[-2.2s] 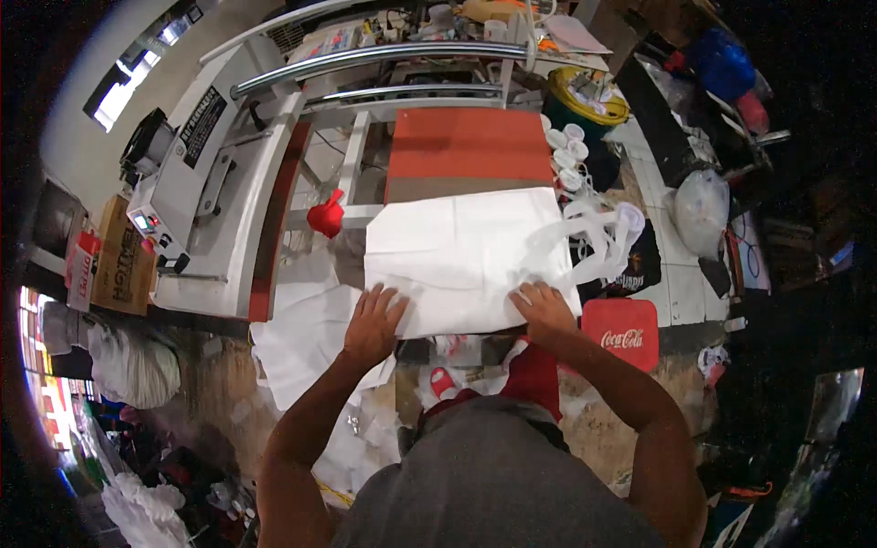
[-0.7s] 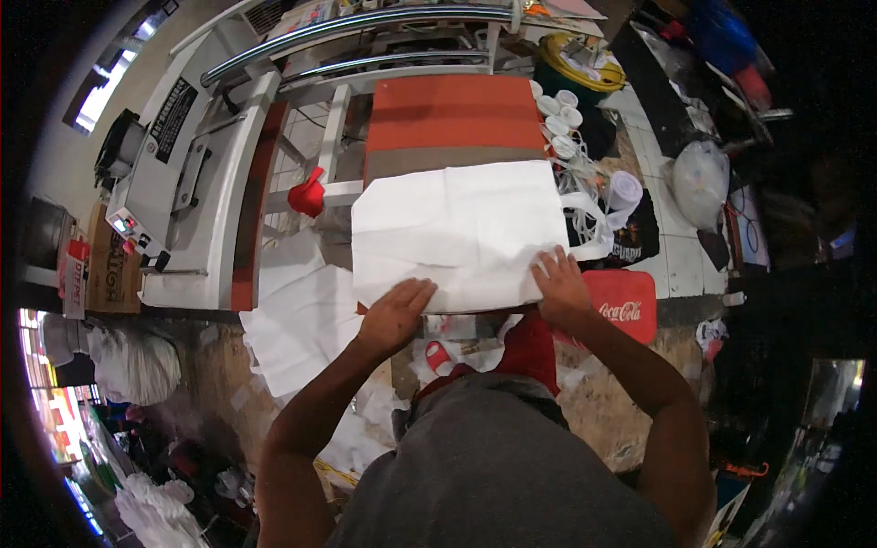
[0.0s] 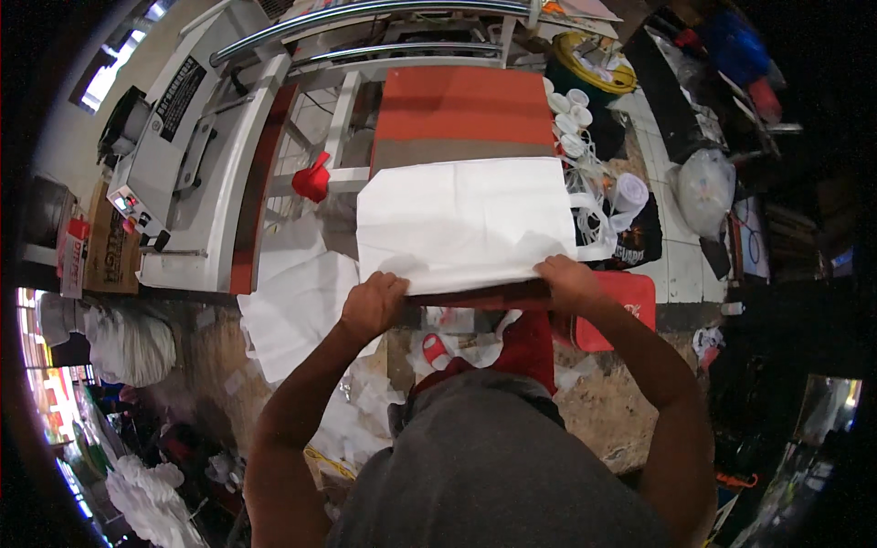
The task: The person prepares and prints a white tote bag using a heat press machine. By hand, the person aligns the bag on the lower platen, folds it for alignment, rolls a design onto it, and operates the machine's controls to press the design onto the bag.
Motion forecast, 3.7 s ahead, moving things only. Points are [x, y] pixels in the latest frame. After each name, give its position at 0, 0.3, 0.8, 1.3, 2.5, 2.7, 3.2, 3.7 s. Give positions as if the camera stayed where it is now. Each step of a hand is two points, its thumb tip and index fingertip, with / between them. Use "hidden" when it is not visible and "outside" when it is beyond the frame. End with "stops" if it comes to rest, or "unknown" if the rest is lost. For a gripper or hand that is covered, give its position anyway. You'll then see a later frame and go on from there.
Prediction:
white tote bag: [466, 226] [464, 219] [464, 217] [463, 217] [465, 196] stops
left hand: [400, 301]/[403, 281] [396, 269]/[388, 264] [395, 249]/[383, 254] [403, 254]/[409, 242] [384, 229]/[382, 224] [383, 222]/[376, 220] [379, 219]/[359, 211] [389, 236]/[398, 215]
right hand: [548, 287]/[542, 271] [556, 255]/[557, 244] [555, 229]/[564, 222] [550, 239]/[546, 228] [559, 224]/[556, 210] [563, 211]/[561, 200] [561, 201]/[565, 195] [558, 227]/[546, 202]

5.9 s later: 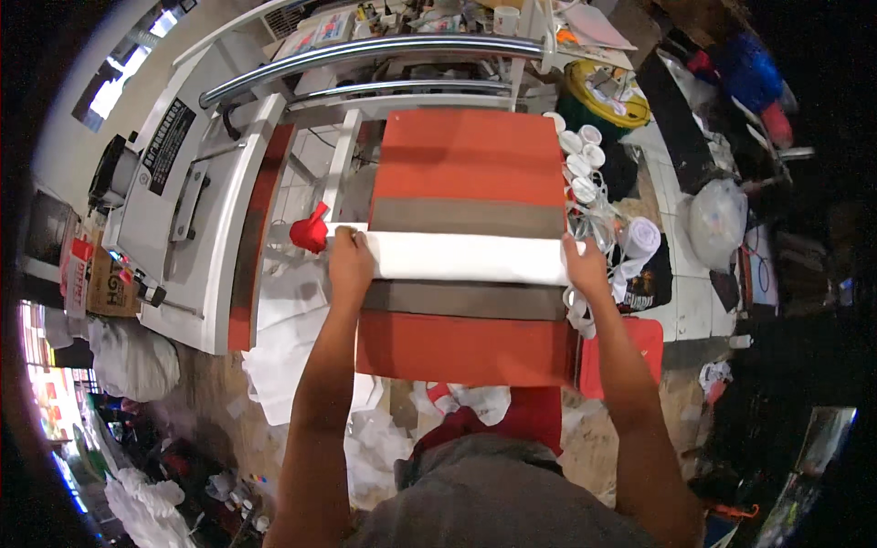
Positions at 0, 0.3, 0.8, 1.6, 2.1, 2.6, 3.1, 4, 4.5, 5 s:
left hand: [356, 241]/[352, 239] [473, 275]/[475, 240] [474, 273]/[475, 238] [383, 247]/[386, 227] [364, 239]/[369, 224] [362, 231]/[369, 233] [353, 233]/[354, 225] [403, 276]/[390, 245] [378, 275]/[358, 243] [337, 276]/[311, 242]
right hand: [564, 240]/[581, 251] [563, 239]/[576, 251] [533, 275]/[536, 246] [572, 245]/[571, 240] [577, 245]/[567, 249] [577, 247]/[571, 248] [578, 245]/[573, 251] [583, 245]/[577, 252] [582, 246]/[576, 252] [578, 243]/[573, 246]

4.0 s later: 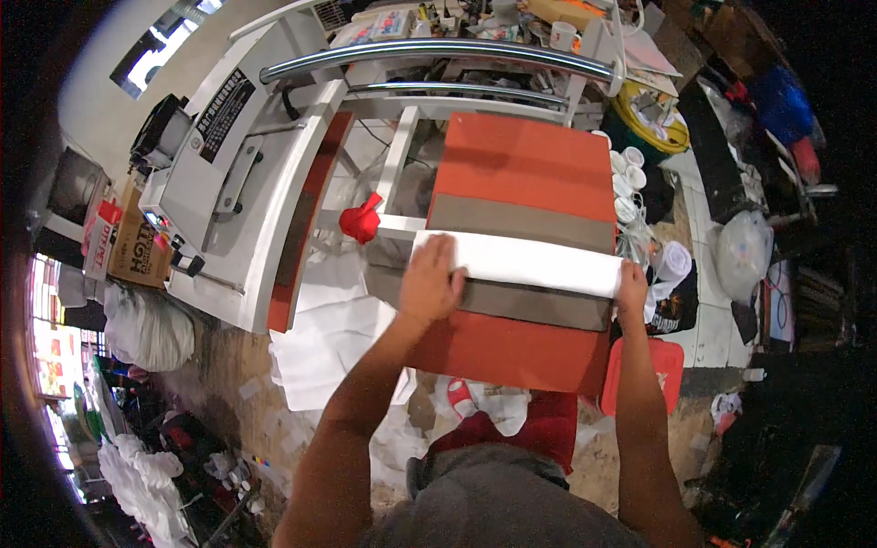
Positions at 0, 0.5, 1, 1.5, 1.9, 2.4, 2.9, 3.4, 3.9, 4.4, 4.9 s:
white tote bag: [521, 263] [521, 263] [506, 260] [526, 254] [514, 254] [487, 284] [504, 315] [489, 304] [498, 311] [504, 313] [517, 313]
white sliding heat press head: [227, 181] [227, 181] [227, 181] [241, 179] [251, 173] [288, 210] [307, 240] [302, 224] [308, 221] [327, 222] [339, 227]
left hand: [458, 272]/[449, 239] [433, 268]/[416, 234] [396, 263]/[375, 226] [204, 261]/[196, 255] [225, 270]/[218, 266] [254, 350]/[241, 348] [274, 424]/[257, 422] [261, 407]/[248, 408] [277, 422]/[264, 419] [288, 429]/[276, 425] [306, 441]/[282, 425]
right hand: [627, 261]/[620, 267] [626, 261]/[619, 267] [621, 258]/[616, 260] [633, 260]/[626, 263] [624, 258]/[621, 266] [593, 284]/[589, 289] [547, 297]/[542, 303] [508, 282]/[507, 285] [510, 287]/[508, 289] [514, 291]/[507, 294] [529, 301]/[524, 294]

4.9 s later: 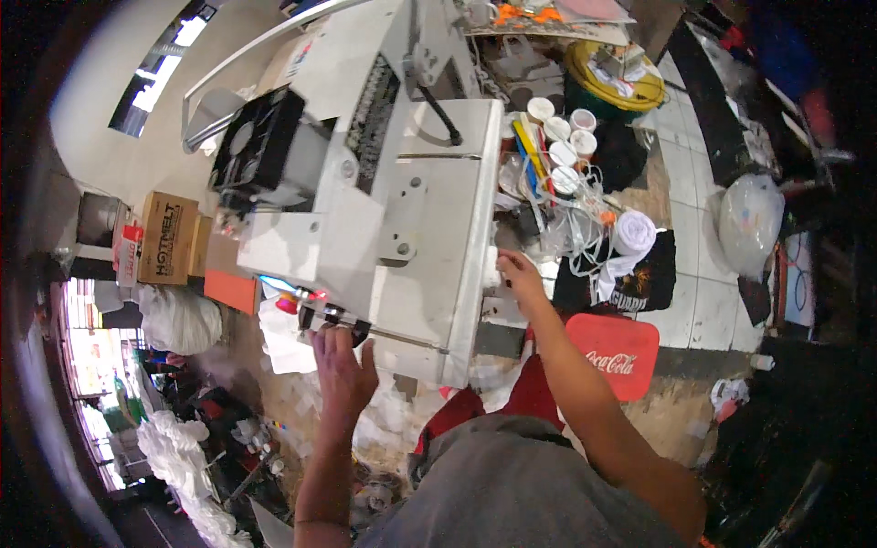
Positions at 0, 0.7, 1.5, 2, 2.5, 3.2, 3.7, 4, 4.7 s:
white tote bag: [492, 267] [587, 251] [587, 251] hidden hidden hidden hidden hidden hidden
white tote bag: [286, 345] [286, 345] [286, 345] [282, 332] [242, 337] [156, 419] [220, 459] [212, 453] [114, 261]
left hand: [366, 347]/[352, 336] [325, 387]/[328, 386] [286, 358]/[277, 353] [298, 359]/[297, 352] [276, 372]/[265, 351] [198, 373]/[203, 365] [259, 455]/[268, 446] [247, 447]/[260, 438] [125, 279]/[118, 266]
right hand: [500, 259]/[498, 255] [536, 468]/[534, 468] [381, 372]/[398, 361] [368, 332]/[395, 329] [336, 349]/[354, 337] [238, 424]/[240, 413] [305, 476]/[304, 464] [302, 463]/[300, 449] [160, 277]/[140, 263]

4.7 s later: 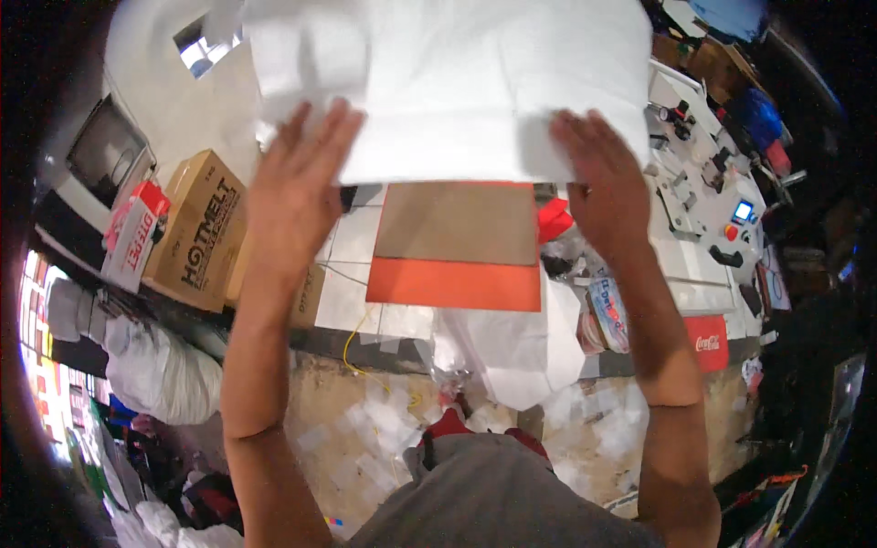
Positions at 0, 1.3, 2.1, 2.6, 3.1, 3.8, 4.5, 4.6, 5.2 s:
white tote bag: [449, 85] [447, 242] [427, 183] [437, 174] [450, 234] [458, 252] [450, 254] [448, 248] [454, 243]
left hand: [320, 181]/[360, 125] [373, 244]/[364, 239] [348, 211]/[357, 199] [343, 115]/[334, 95] [375, 280]/[390, 261] [350, 266]/[347, 269] [315, 261]/[304, 260] [306, 262]/[289, 257] [369, 304]/[393, 284]
right hand: [571, 182]/[554, 135] [500, 294]/[489, 273] [513, 196]/[506, 177] [541, 124]/[535, 102] [511, 286]/[502, 270] [512, 311]/[507, 289] [505, 310]/[500, 286] [506, 310]/[501, 285] [522, 304]/[514, 284]

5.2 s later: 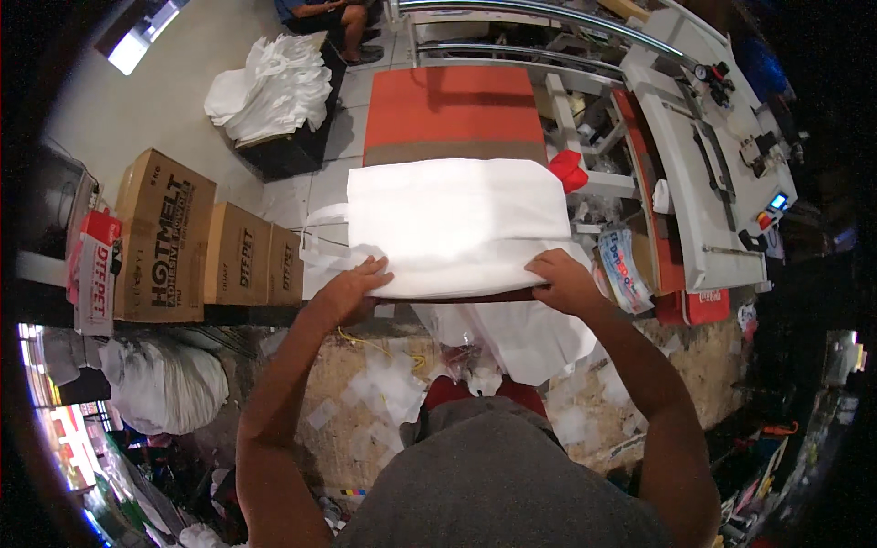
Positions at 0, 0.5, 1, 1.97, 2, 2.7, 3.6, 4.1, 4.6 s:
white tote bag: [459, 227] [460, 217] [456, 216] [458, 210] [458, 211] [459, 210] [459, 207] [459, 200] [458, 189]
left hand: [365, 304]/[389, 277] [362, 280]/[364, 266] [352, 248]/[355, 243] [356, 220]/[346, 228] [356, 220]/[346, 227] [366, 215]/[356, 212] [364, 256]/[374, 222] [358, 242]/[373, 213] [360, 215]/[359, 198]
right hand: [541, 290]/[531, 267] [550, 269]/[546, 255] [553, 244]/[555, 240] [557, 221]/[564, 217] [556, 222]/[563, 217] [559, 226]/[558, 216] [554, 262]/[542, 218] [551, 246]/[540, 221] [564, 225]/[557, 216]

